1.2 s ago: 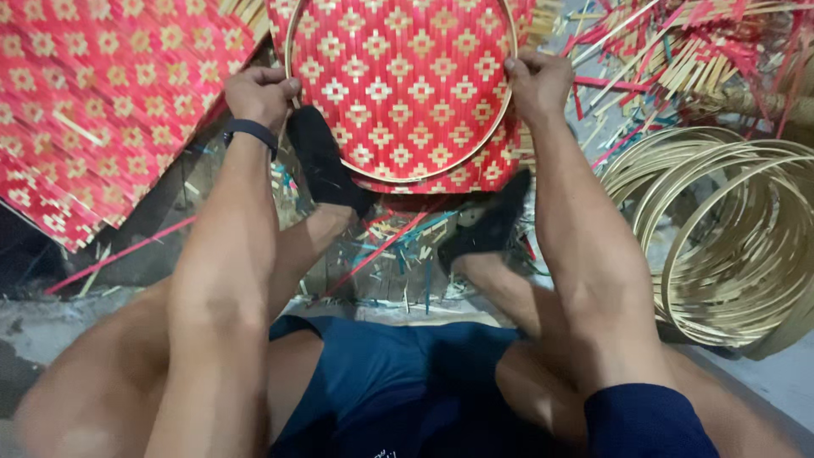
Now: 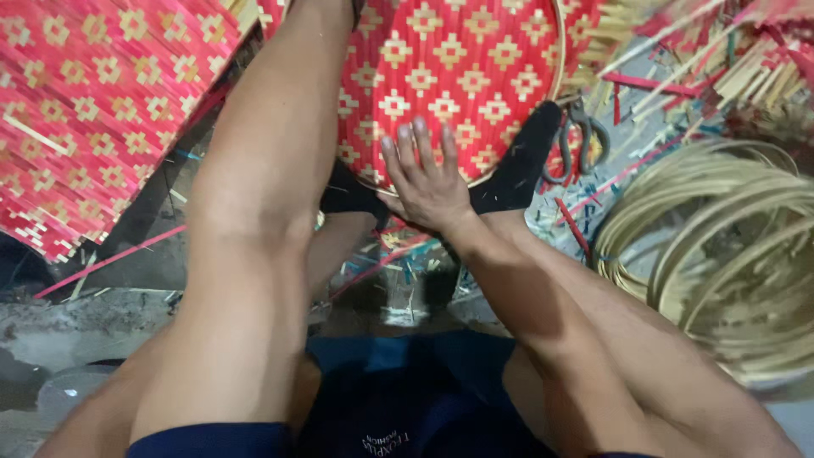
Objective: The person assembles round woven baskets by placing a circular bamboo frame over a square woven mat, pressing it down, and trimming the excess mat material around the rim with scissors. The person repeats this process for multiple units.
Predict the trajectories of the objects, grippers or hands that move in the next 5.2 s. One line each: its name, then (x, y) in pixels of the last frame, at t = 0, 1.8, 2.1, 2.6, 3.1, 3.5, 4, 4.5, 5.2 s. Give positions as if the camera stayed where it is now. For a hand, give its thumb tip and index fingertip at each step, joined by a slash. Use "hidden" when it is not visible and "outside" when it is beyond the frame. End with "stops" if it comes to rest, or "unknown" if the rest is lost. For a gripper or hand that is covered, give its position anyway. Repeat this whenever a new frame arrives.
thin round bamboo hoop: (445, 74) (414, 80) (415, 104) (406, 103) (417, 101) (429, 106) (425, 55) (392, 68) (407, 108)
red and gold woven mat: (445, 76) (415, 81) (416, 105) (402, 104) (408, 104) (424, 109) (425, 58) (392, 71) (415, 113)
right hand: (378, 194)/(384, 138) (519, 11)/(516, 14) outside outside outside outside (666, 175)/(679, 160) (491, 75)/(501, 75) (581, 102)/(541, 110)

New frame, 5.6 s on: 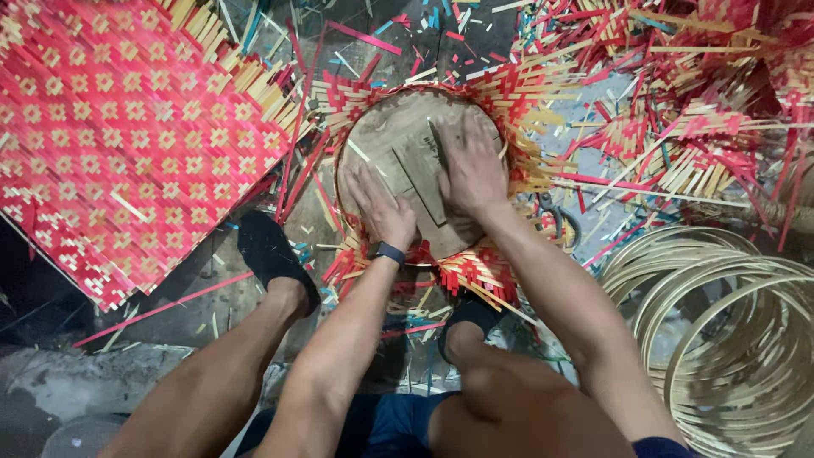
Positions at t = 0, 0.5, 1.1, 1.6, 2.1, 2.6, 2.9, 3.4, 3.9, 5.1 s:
thin round bamboo hoop: (422, 174) (435, 196) (419, 160) (418, 176) (416, 179) (414, 179) (414, 183) (423, 172) (419, 179) (427, 198)
red and gold woven mat: (426, 177) (439, 197) (423, 166) (417, 180) (415, 182) (407, 187) (406, 190) (417, 182) (413, 187) (414, 200)
round wooden mold with cleats: (422, 173) (436, 196) (421, 159) (420, 175) (418, 178) (415, 180) (415, 184) (424, 173) (421, 178) (427, 197)
large metal scissors: (551, 212) (551, 212) (546, 235) (528, 243) (514, 204) (572, 162) (534, 167) (524, 204) (513, 173) (545, 186)
left hand: (401, 198)/(364, 161) (408, 216)/(378, 171) (474, 192)/(449, 132) (448, 235)/(463, 179) (449, 234)/(464, 181) (414, 238)/(440, 209) (413, 242)/(437, 215) (435, 229)/(455, 200) (429, 235)/(452, 204) (404, 255)/(433, 238)
right hand: (448, 178)/(449, 122) (467, 174)/(456, 134) (535, 251)/(557, 241) (516, 228)/(525, 224) (512, 206)/(515, 213) (518, 188)/(522, 190) (515, 197)/(518, 207) (523, 239)/(548, 227) (519, 195)/(545, 186) (543, 205)/(565, 193)

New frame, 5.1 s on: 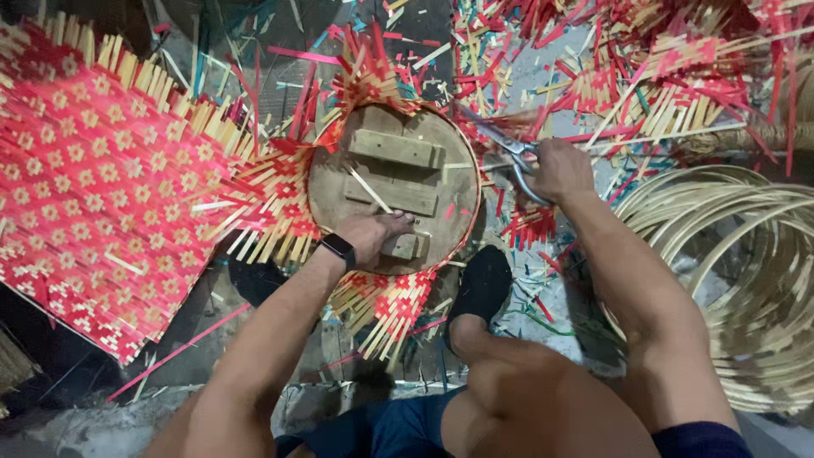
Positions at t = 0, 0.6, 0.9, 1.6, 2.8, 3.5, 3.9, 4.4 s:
thin round bamboo hoop: (394, 188) (388, 192) (384, 194) (396, 205) (391, 202) (385, 194) (376, 199) (378, 199)
round wooden mold with cleats: (393, 188) (388, 191) (383, 192) (396, 205) (391, 201) (385, 193) (376, 198) (377, 198)
large metal scissors: (514, 149) (477, 149) (479, 144) (489, 156) (458, 133) (480, 139) (471, 140) (478, 136)
left hand: (382, 251)/(408, 228) (405, 237)/(390, 204) (423, 137)/(348, 160) (458, 188)/(387, 157) (448, 237)/(415, 165) (419, 242)/(430, 191) (406, 234)/(427, 200) (403, 244)/(419, 210)
right hand: (515, 169)/(538, 151) (487, 175)/(517, 146) (494, 160)/(514, 145) (499, 158)/(517, 146) (483, 144)/(495, 132) (487, 158)/(504, 140) (480, 159)/(499, 146) (491, 153)/(507, 147)

